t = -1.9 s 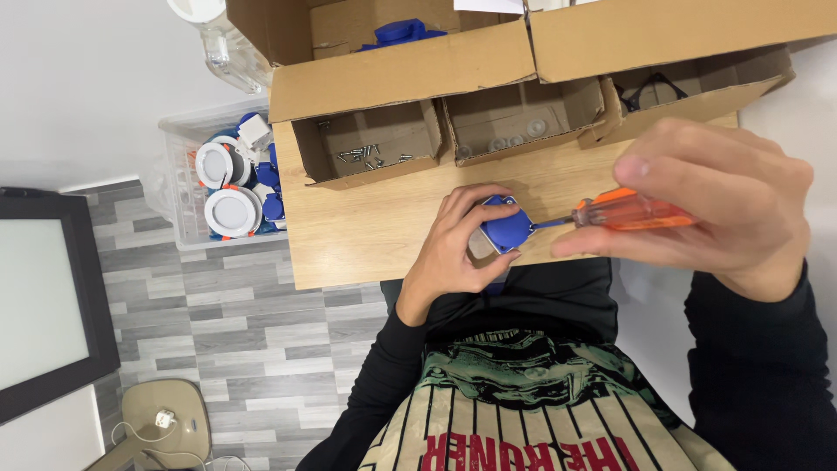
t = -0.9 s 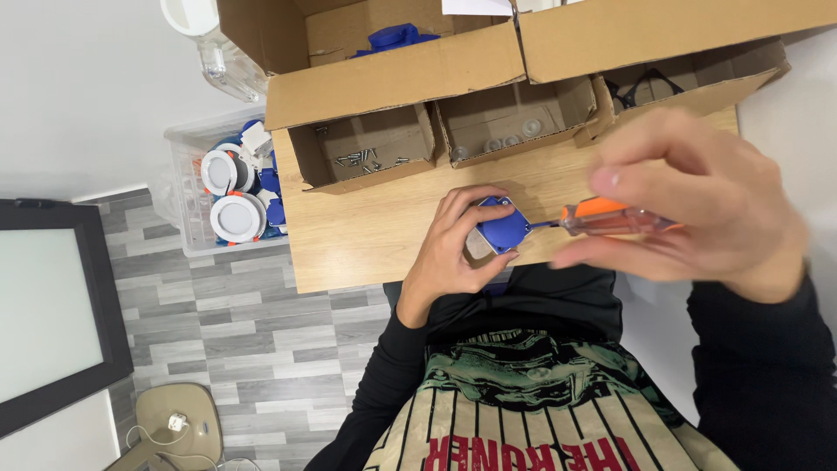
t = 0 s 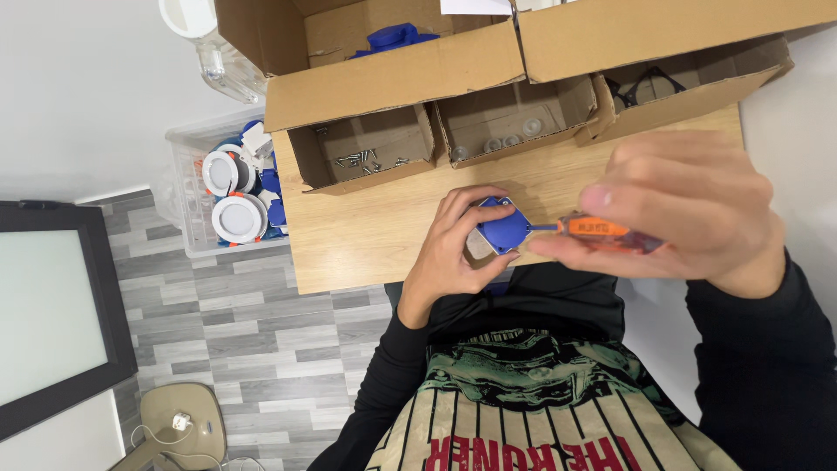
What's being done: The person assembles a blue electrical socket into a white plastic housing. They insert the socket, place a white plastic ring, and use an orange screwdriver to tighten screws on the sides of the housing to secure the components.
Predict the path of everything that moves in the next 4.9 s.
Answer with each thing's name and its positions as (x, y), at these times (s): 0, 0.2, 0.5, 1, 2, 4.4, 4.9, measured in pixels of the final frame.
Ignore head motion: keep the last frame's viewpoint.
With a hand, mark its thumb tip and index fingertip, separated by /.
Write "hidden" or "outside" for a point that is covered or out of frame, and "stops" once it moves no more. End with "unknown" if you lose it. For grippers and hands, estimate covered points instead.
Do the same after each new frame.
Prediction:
orange screwdriver: (591, 230) (586, 241) (597, 238) (591, 240) (596, 240) hidden (436, 124)
left hand: (519, 253)/(511, 210) (518, 252)/(511, 210) (519, 252)/(510, 211) (518, 252)/(511, 210) (520, 251)/(511, 210) (513, 257)/(494, 215) (500, 244)/(491, 209)
right hand: (534, 253)/(590, 208) (600, 256)/(572, 241) (598, 261)/(581, 214) (582, 255)/(567, 215) (614, 247)/(568, 224) unknown

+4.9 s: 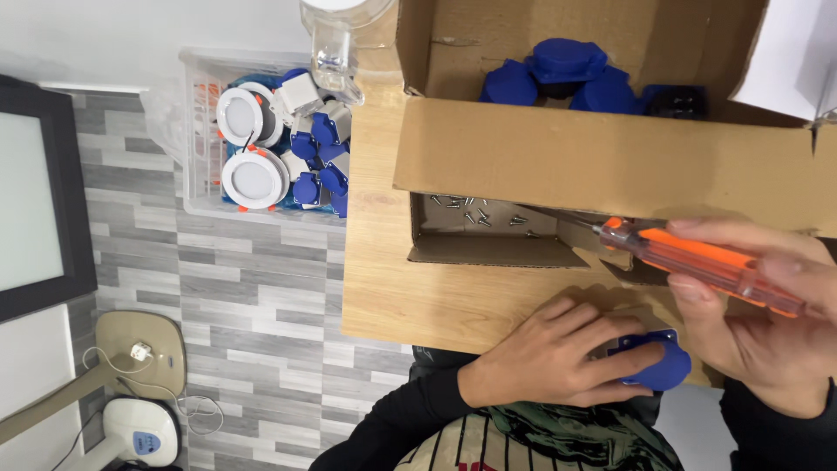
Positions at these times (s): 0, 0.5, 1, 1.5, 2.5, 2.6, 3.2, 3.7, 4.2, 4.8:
orange screwdriver: (657, 249) (715, 301) (825, 409) outside outside outside outside outside outside outside
blue socket with white housing: (650, 362) (650, 375) (676, 423) (676, 423) (676, 423) (676, 423) (675, 422) (659, 399) (654, 407) (655, 407)
small metal screw: hidden (516, 216) (607, 310) (609, 343) (590, 369) (593, 373) (661, 391) outside hidden hidden
left hand: (653, 393)/(656, 347) (653, 422)/(652, 351) (621, 424)/(600, 365) (571, 394)/(561, 351) (588, 375)/(601, 369) (595, 378)/(607, 373) (685, 459)/(712, 409) (642, 414)/(704, 406) (663, 426)/(700, 397) (664, 427)/(702, 394)
right hand: (690, 276)/(781, 258) (765, 335)/outside outside outside outside outside outside outside outside outside

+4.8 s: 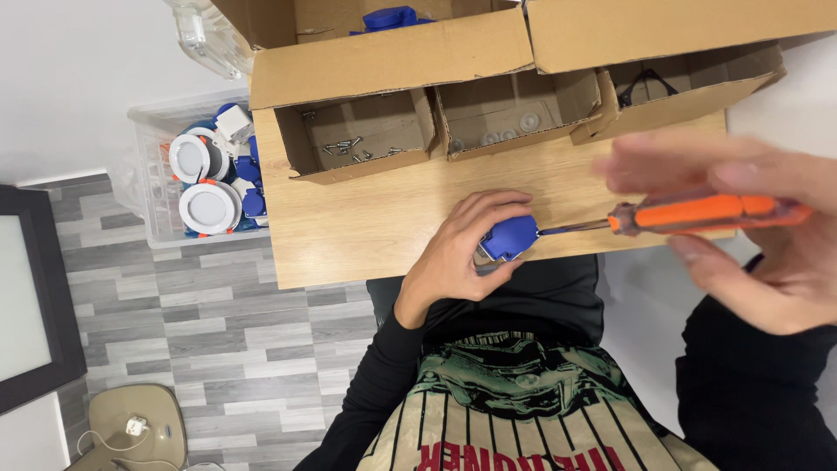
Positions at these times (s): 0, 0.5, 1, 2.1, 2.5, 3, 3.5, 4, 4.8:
orange screwdriver: (667, 216) (658, 217) (651, 241) (647, 238) (634, 235) (630, 250) (627, 242) (634, 241) (639, 244)
right hand: (685, 237)/(712, 182) (626, 248)/(706, 155) (688, 215)/(608, 221) (642, 267)/(654, 208) (565, 269)/(658, 210) (653, 258)/(631, 230) (601, 271)/(622, 216) (616, 270)/(636, 209) (629, 268)/(650, 216)

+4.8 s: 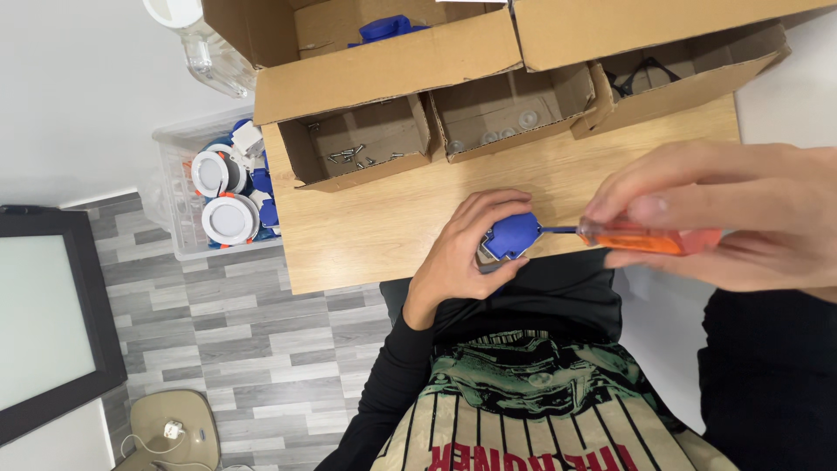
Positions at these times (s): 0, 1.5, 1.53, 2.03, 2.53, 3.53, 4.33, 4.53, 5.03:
orange screwdriver: (625, 237) (625, 242) (626, 237) (615, 227) (685, 210) (434, 114) (613, 180) (614, 184) (614, 194)
small metal screw: hidden hidden hidden hidden hidden hidden (407, 195) (410, 207) (421, 217)
left hand: (529, 258)/(529, 209) (529, 258)/(529, 209) (529, 258)/(529, 209) (532, 260)/(526, 207) (528, 267)/(517, 211) (527, 269)/(498, 195) (415, 215)/(400, 188) (419, 214)/(413, 198) (425, 221)/(424, 211)
right hand: (621, 262)/(629, 209) (666, 247)/(615, 216) (651, 253)/(610, 213) (596, 278)/(606, 194) (711, 228)/(687, 214) (448, 130)/(448, 106) (698, 192)/(705, 140) (700, 195)/(724, 137) (696, 205)/(722, 145)

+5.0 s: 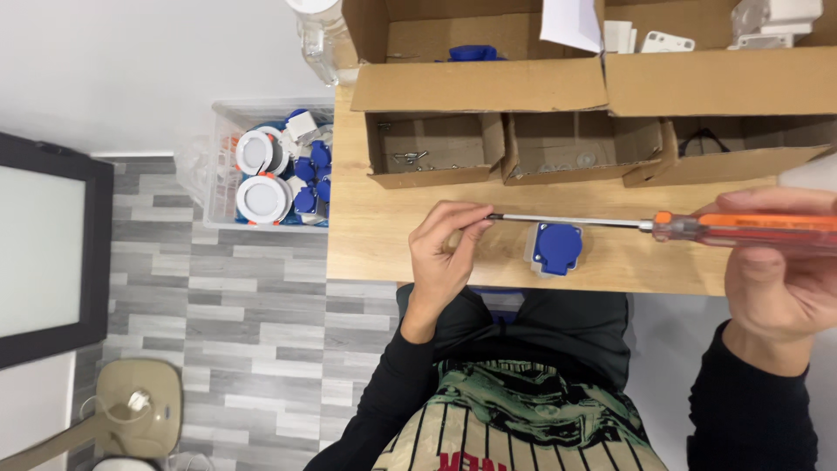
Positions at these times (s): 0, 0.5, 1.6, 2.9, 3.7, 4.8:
orange screwdriver: (677, 226) (740, 241) (698, 241) (699, 246) (700, 252) (679, 267)
small metal screw: (488, 216) (545, 261) hidden hidden hidden hidden
left hand: (487, 222)/(490, 212) (555, 274)/(552, 245) (566, 277)/(573, 232) (572, 278)/(577, 230) stops
right hand: (757, 248)/(793, 196) outside/(788, 195) (697, 268)/(773, 191) (656, 282)/(724, 200) (677, 294)/(726, 206) (628, 303)/(679, 246)

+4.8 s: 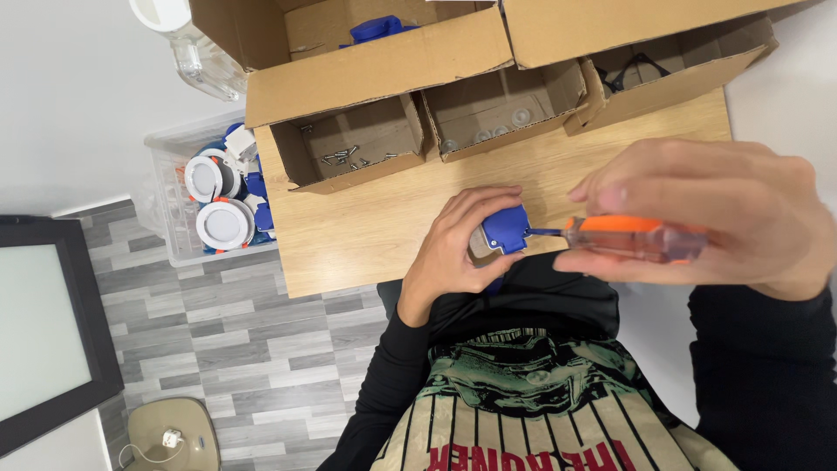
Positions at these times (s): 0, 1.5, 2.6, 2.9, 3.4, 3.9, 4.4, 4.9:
orange screwdriver: (612, 235) (621, 257) (604, 262) (596, 230) (594, 243) (600, 247) (691, 164) (612, 176)
left hand: (527, 254)/(520, 202) (525, 255)/(520, 204) (526, 255)/(520, 204) (527, 256)/(521, 204) (526, 255)/(520, 204) (525, 257)/(520, 206) (540, 270)/(501, 190) (534, 251)/(501, 187)
right hand: (571, 281)/(606, 215) (668, 237)/(612, 261) (653, 245)/(593, 243) (572, 252)/(590, 210) (621, 251)/(586, 227) (592, 289)/(587, 226) (726, 161)/(807, 104) (623, 189)/(642, 157)

